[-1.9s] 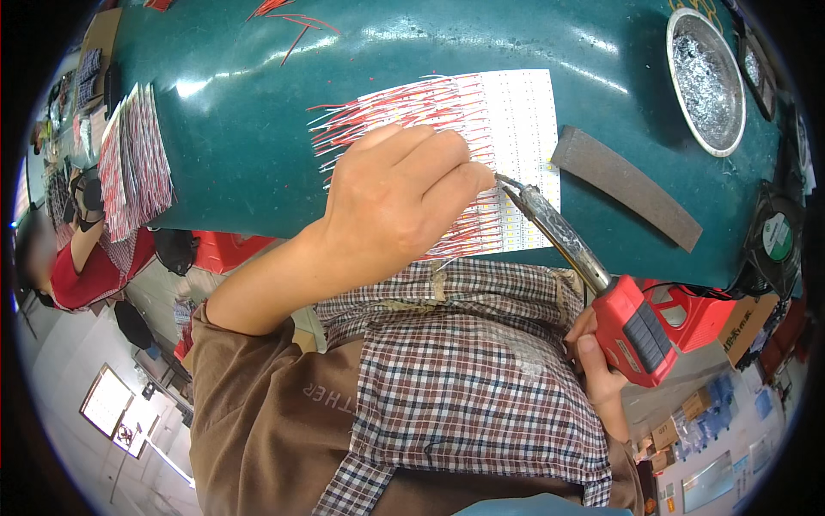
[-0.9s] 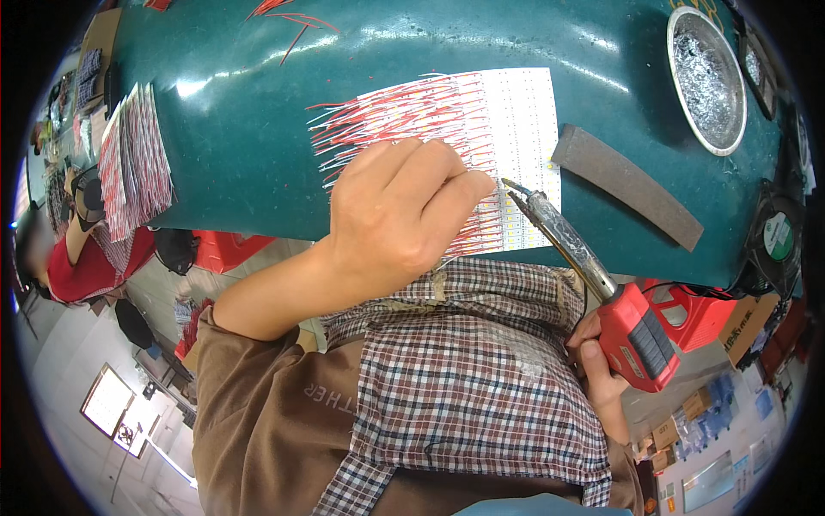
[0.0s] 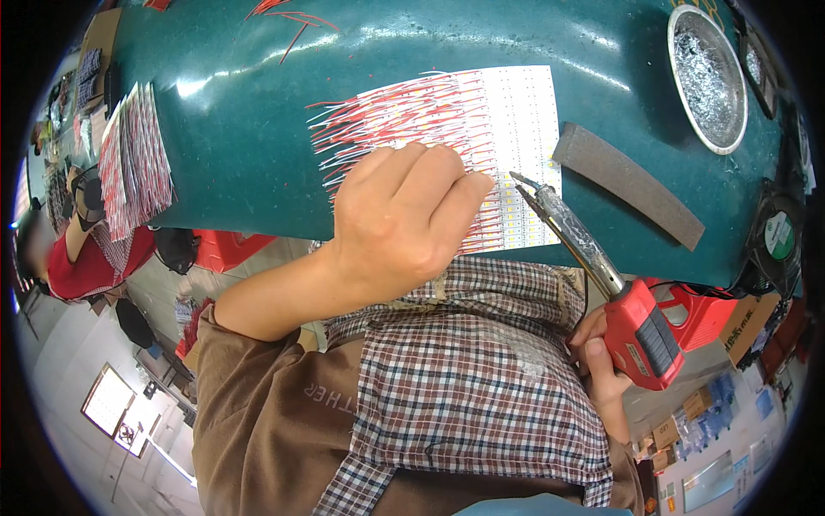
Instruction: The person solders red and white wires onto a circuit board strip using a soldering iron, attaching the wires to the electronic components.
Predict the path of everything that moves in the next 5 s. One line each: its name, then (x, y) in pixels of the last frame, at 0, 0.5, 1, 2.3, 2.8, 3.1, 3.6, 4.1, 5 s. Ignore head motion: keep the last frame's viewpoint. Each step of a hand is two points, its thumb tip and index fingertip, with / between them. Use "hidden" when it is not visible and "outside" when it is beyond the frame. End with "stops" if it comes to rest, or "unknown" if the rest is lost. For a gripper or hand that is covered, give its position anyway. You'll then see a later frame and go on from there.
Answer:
red soldering gun: (617, 290) (625, 289) (611, 294) (642, 285) (646, 280) (647, 280) (641, 289) (625, 297) (605, 292)
small bunch of white wires: hidden hidden hidden hidden outside outside (451, 256) hidden hidden
left hand: (456, 192)/(480, 177) (456, 200)/(482, 185) (464, 194)/(473, 189) (442, 120)/(448, 107) outside outside (453, 183)/(468, 181) (461, 202)/(456, 204) (453, 200)/(447, 205)
right hand: (586, 339)/(588, 337) (597, 343)/(597, 328) (580, 345)/(584, 329) (604, 336)/(600, 309) (612, 332)/(609, 306) (611, 333)/(609, 307) (606, 341)/(609, 315) (595, 349)/(597, 320) (579, 344)/(583, 336)

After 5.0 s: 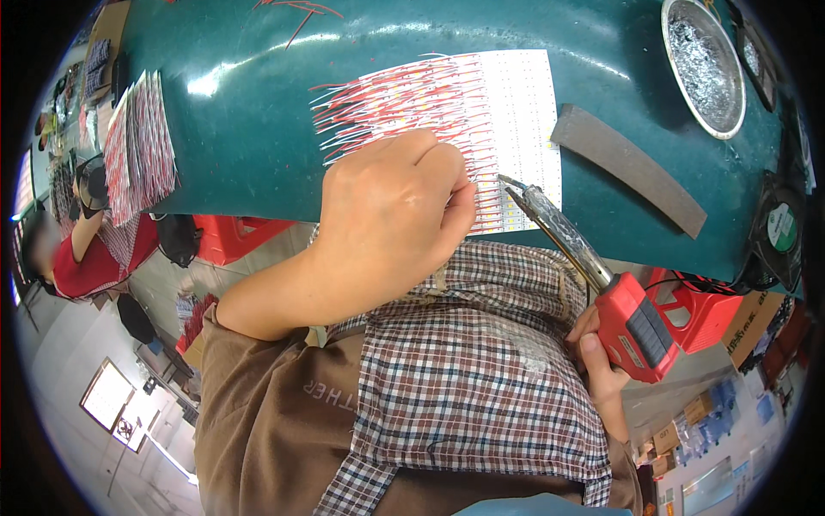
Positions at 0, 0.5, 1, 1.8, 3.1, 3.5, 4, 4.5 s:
red soldering gun: (607, 283) (607, 283) (615, 286) (711, 281) (614, 290) (616, 292) (612, 290) (621, 291)
left hand: (452, 186)/(446, 189) (453, 186)/(446, 190) (452, 186)/(445, 189) (457, 183)/(448, 185) (474, 182)/(467, 183) (474, 217)/(482, 206) (467, 218)/(481, 203) (467, 219)/(479, 202)
right hand: (580, 336)/(584, 328) (581, 335)/(586, 328) (589, 338)/(590, 334) (659, 325)/(649, 324) (584, 342)/(585, 329) (584, 342)/(587, 332) stops

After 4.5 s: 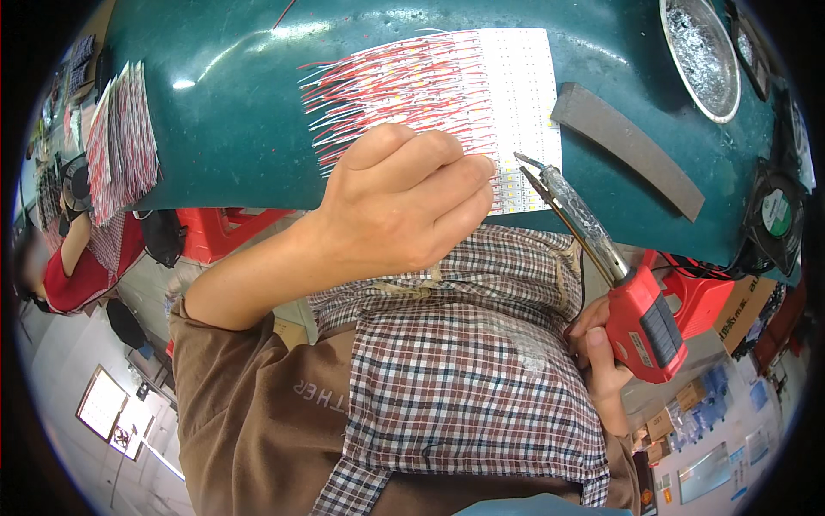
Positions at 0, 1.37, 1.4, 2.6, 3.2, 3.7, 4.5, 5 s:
left hand: (465, 202)/(477, 184) (467, 169)/(461, 164) (467, 168)/(461, 163) (429, 151)/(433, 148) (470, 177)/(471, 174) (462, 172)/(469, 173) (462, 171)/(470, 170) (465, 182)/(473, 175)

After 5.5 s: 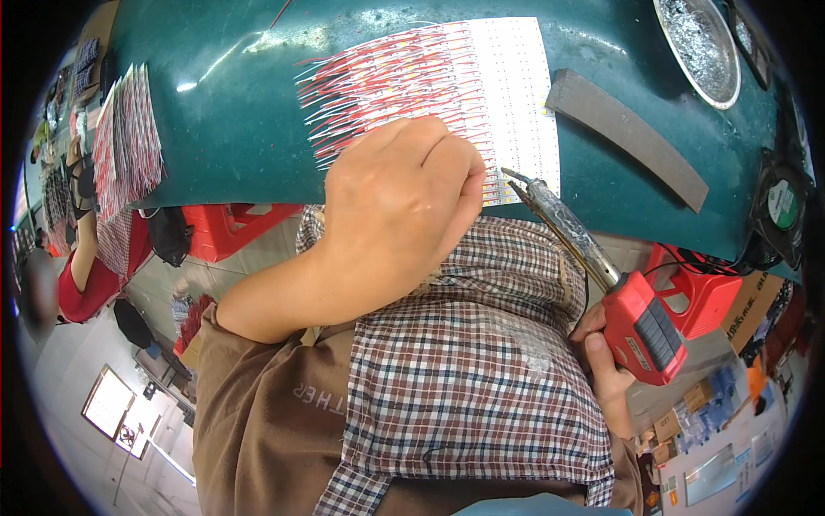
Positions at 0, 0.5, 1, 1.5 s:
left hand: (461, 174)/(465, 172) (461, 177)/(468, 174) (451, 180)/(458, 171) (471, 189)/(475, 183)

